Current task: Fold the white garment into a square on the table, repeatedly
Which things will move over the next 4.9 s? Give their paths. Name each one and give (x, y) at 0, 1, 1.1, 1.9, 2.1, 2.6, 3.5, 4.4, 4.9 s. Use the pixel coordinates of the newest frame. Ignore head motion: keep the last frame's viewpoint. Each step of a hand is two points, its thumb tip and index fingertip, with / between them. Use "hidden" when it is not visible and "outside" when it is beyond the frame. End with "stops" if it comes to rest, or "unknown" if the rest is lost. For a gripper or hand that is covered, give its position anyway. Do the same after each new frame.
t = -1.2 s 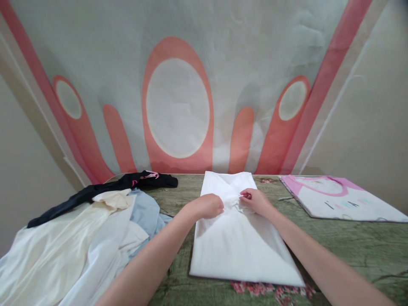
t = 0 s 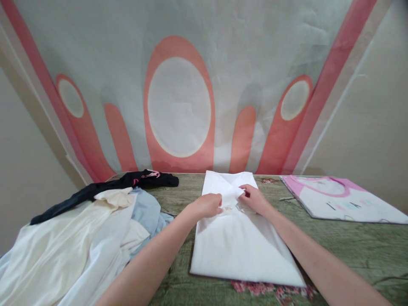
left hand: (222, 212)/(220, 207) (218, 206)/(218, 206) (219, 207)/(219, 206) (218, 200)/(223, 194) (223, 200)/(226, 195) (223, 208)/(228, 207) (225, 219)/(221, 205) (221, 212)/(223, 205) (220, 222)/(217, 212)
right hand: (241, 195)/(239, 190) (247, 195)/(241, 187) (247, 195)/(241, 188) (250, 194)/(244, 189) (250, 195)/(244, 190) (241, 206)/(233, 206) (245, 190)/(245, 191) (239, 202)/(234, 202) (232, 208)/(228, 208)

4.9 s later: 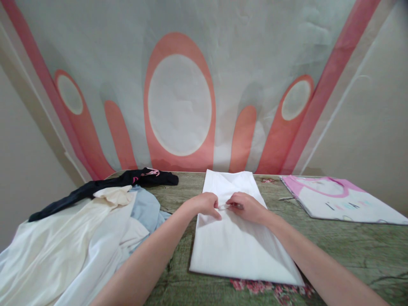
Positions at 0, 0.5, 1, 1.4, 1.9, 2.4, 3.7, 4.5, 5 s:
left hand: (220, 220)/(216, 211) (216, 226)/(222, 224) (218, 222)/(221, 218) (220, 212)/(228, 213) (223, 209)/(228, 213) (247, 224)/(249, 221) (219, 247)/(222, 221) (209, 249)/(218, 219) (201, 213)/(210, 213)
right hand: (231, 207)/(228, 207) (232, 208)/(231, 211) (236, 210)/(226, 213) (241, 206)/(227, 208) (248, 199)/(237, 202) (257, 210)/(251, 216) (254, 225)/(243, 220) (248, 215)/(244, 215) (241, 212)/(240, 212)

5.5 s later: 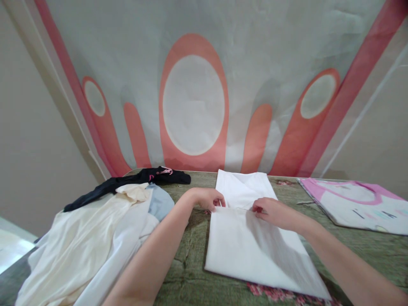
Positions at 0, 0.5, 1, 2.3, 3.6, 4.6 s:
white folded garment: (253, 228) (252, 226) (253, 226) (253, 222) (255, 218) (254, 217)
left hand: (213, 213)/(224, 209) (214, 206)/(221, 202) (218, 216)/(217, 200) (265, 234)/(258, 209) (291, 247)/(286, 222) (274, 242)/(267, 216)
right hand: (258, 214)/(255, 214) (235, 233)/(228, 208) (229, 238)/(224, 211) (277, 221)/(271, 204) (288, 215)/(283, 209) (293, 213)/(278, 205)

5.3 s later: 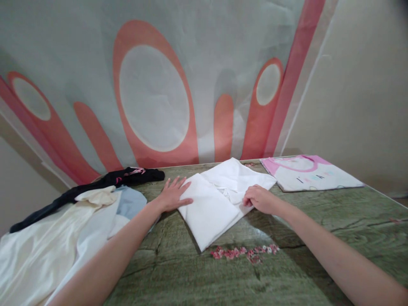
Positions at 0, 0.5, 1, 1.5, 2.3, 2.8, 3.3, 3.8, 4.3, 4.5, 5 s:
white folded garment: (223, 196) (222, 193) (220, 192) (221, 193) (224, 197) (223, 200) (226, 203) (226, 203) (229, 202) stops
left hand: (193, 200)/(191, 183) (223, 233)/(223, 214) (221, 232)/(222, 232) (225, 243)/(226, 217) (197, 209)/(195, 194) (216, 231)/(197, 215) (244, 286)/(241, 246) (198, 203)/(198, 202) (201, 206)/(199, 206) (199, 203)/(199, 205) (205, 209)/(206, 198)
right hand: (252, 200)/(246, 208) (243, 209)/(231, 212) (242, 213)/(230, 217) (234, 219)/(231, 217) (242, 206)/(246, 197) (233, 184)/(240, 183) (223, 180)/(224, 172) (222, 204)/(217, 194) (221, 218)/(216, 199) (222, 217)/(216, 199) (241, 194)/(239, 183)

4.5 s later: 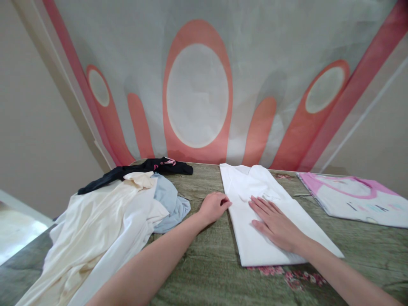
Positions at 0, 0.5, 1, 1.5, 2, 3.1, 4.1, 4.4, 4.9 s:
white folded garment: (266, 211) (266, 211) (259, 212) (251, 220) (251, 220) (248, 214) (264, 231) (262, 235) (262, 237)
left hand: (230, 203)/(229, 205) (239, 211)/(240, 200) (232, 209)/(237, 199) (222, 221)/(228, 207) (223, 190)/(222, 186) (229, 161)/(226, 157) (224, 231)/(230, 227) (213, 261)/(240, 249) (218, 224)/(223, 214)
right hand: (255, 223)/(249, 203) (277, 204)/(274, 191) (271, 212)/(271, 198) (276, 232)/(268, 216) (278, 190)/(275, 190) (262, 166)/(262, 165) (326, 254)/(319, 248) (342, 283)/(321, 276) (326, 259)/(309, 257)

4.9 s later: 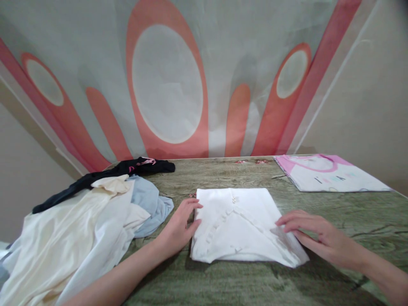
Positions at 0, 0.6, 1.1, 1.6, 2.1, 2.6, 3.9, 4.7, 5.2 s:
white folded garment: (241, 224) (240, 213) (241, 198) (244, 193) (242, 188) (242, 190) (239, 181) stops
left hand: (199, 219)/(204, 209) (203, 190)/(204, 187) (199, 194)/(209, 184) (201, 190)/(206, 186) (199, 192)/(205, 189) (206, 202)/(214, 193) (212, 203)/(217, 191) (211, 207)/(207, 208) (209, 206)/(208, 206)
right hand: (295, 233)/(282, 234) (246, 197)/(239, 182) (242, 169)/(235, 166) (211, 240)/(204, 214) (240, 222)/(216, 208) (260, 242)/(242, 222) (269, 201)/(266, 194) (248, 208)/(241, 206) (220, 207)/(216, 204)

